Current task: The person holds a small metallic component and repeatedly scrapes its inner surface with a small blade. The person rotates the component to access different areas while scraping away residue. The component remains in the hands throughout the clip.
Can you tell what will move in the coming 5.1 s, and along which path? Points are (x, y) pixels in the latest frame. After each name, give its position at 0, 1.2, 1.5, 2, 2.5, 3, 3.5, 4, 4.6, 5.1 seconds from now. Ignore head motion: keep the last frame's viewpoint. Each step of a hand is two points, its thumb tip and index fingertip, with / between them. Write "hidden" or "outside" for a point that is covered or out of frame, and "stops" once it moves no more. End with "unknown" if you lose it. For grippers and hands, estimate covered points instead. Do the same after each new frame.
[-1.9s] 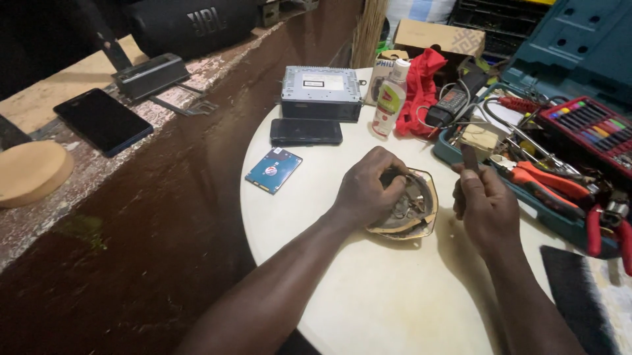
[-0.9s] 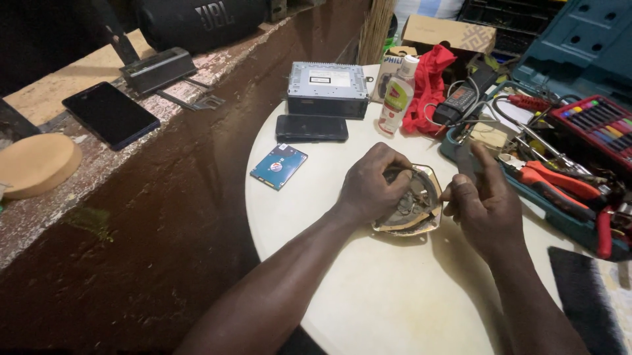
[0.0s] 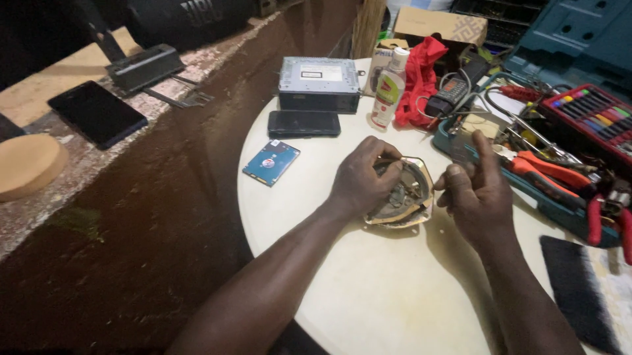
small flat utility blade: (461, 155) (445, 156) (421, 176) (471, 156) (432, 173) (453, 155) (433, 157) (428, 170) (438, 168) (432, 173)
left hand: (398, 164)/(397, 160) (392, 160)/(390, 148) (391, 159)/(395, 144) (383, 147)/(387, 150) (384, 146)/(383, 153) (392, 136)/(409, 161) (370, 126)/(400, 157) (374, 130)/(398, 158) stops
right hand: (453, 168)/(477, 132) (447, 170)/(442, 147) (433, 187)/(423, 186) (467, 170)/(464, 160) (421, 188)/(421, 191) (446, 163)/(441, 162) (445, 166)/(434, 159) (438, 176)/(440, 172) (444, 178)/(441, 172) (436, 179)/(437, 179)

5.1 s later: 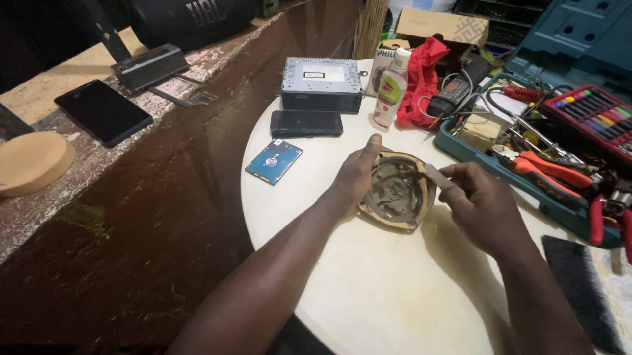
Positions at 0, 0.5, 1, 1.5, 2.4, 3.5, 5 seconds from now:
small flat utility blade: (436, 176) (436, 178) (444, 169) (441, 170) (440, 172) (425, 183) (426, 172)
left hand: (377, 133)/(400, 164) (376, 137)/(390, 165) (376, 133)/(399, 156) (377, 135)/(397, 159) (382, 138)/(401, 165) (397, 141)/(398, 164) (419, 184)/(402, 168)
right hand: (440, 182)/(441, 182) (446, 191)/(447, 184) (459, 179)/(451, 170) (451, 179)/(447, 172) (449, 181)/(444, 170) (424, 196)/(420, 180) (440, 183)/(435, 168)

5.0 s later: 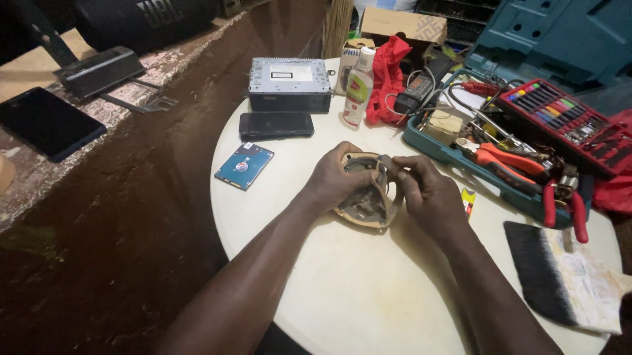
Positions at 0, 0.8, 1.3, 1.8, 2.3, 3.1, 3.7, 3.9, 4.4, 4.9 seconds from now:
small flat utility blade: (390, 166) (401, 164) (404, 157) (399, 164) (396, 167) (399, 172) (399, 172) (401, 173) (395, 167) (394, 168)
left hand: (384, 178)/(368, 164) (383, 184)/(369, 164) (377, 186)/(367, 166) (381, 183)/(368, 165) (379, 185)/(369, 166) (377, 189)/(371, 169) (372, 185)/(367, 166) (373, 182)/(368, 167) (369, 180)/(365, 165) (367, 178)/(361, 161)
right hand: (403, 176)/(398, 162) (416, 171)/(407, 158) (419, 168)/(412, 155) (410, 175)/(408, 161) (407, 176)/(397, 153) (413, 178)/(403, 164) (411, 183)/(405, 172) (410, 177)/(411, 172) (400, 177)/(397, 167) (399, 178)/(395, 167)

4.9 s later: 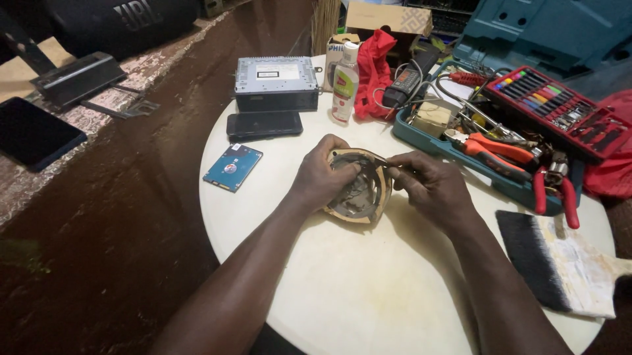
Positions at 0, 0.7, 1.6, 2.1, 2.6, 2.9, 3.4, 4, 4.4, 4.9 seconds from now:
small flat utility blade: (385, 163) (415, 145) (369, 155) (368, 160) (374, 158) (376, 159) (381, 157) (388, 149) (391, 163) (388, 166)
left hand: (358, 173)/(352, 157) (360, 166)/(352, 153) (380, 187)/(363, 174) (361, 191)/(363, 185) (331, 183)/(327, 171) (325, 179)/(325, 178) (324, 174)/(330, 171) (347, 156)/(364, 160) (340, 152)/(357, 158) (343, 155)/(359, 160)
right hand: (391, 172)/(386, 161) (424, 157)/(417, 143) (379, 171)/(370, 163) (377, 177)/(368, 172) (383, 176)/(374, 174) (383, 177)/(376, 175) (387, 173)/(377, 169) (395, 163)/(385, 166) (405, 168)/(393, 156) (401, 174)/(399, 162)

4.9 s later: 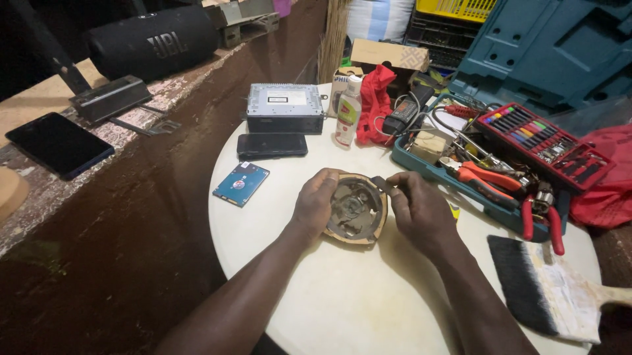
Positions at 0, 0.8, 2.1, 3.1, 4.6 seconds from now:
small round metal speaker frame: (354, 209) (355, 211) (348, 195) (333, 184) (334, 182)
small flat utility blade: (383, 185) (378, 185) (389, 194) (331, 206) (326, 215)
left hand: (341, 174)/(356, 179) (337, 169)/(357, 184) (319, 170)/(332, 171) (303, 148)/(332, 147) (300, 156)/(322, 147)
right hand: (394, 193)/(393, 183) (386, 195)/(380, 181) (366, 200)/(368, 199) (346, 211)/(335, 197) (327, 224)/(331, 217)

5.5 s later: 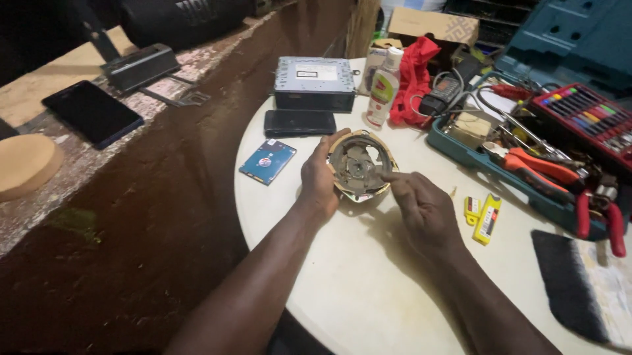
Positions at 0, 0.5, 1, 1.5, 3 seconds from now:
small round metal speaker frame: (361, 167) (370, 173) (372, 172) (378, 173) (381, 175)
small flat utility blade: (380, 178) (358, 193) (361, 189) (360, 194) (363, 186)
left hand: (328, 137)/(353, 129) (343, 140)/(364, 133) (346, 141)/(365, 133) (349, 143)/(369, 134) (357, 146)/(379, 135)
right hand: (396, 178)/(381, 177) (362, 202)/(359, 190) (368, 201)/(363, 195) (359, 208)/(364, 194) (365, 198)/(364, 189)

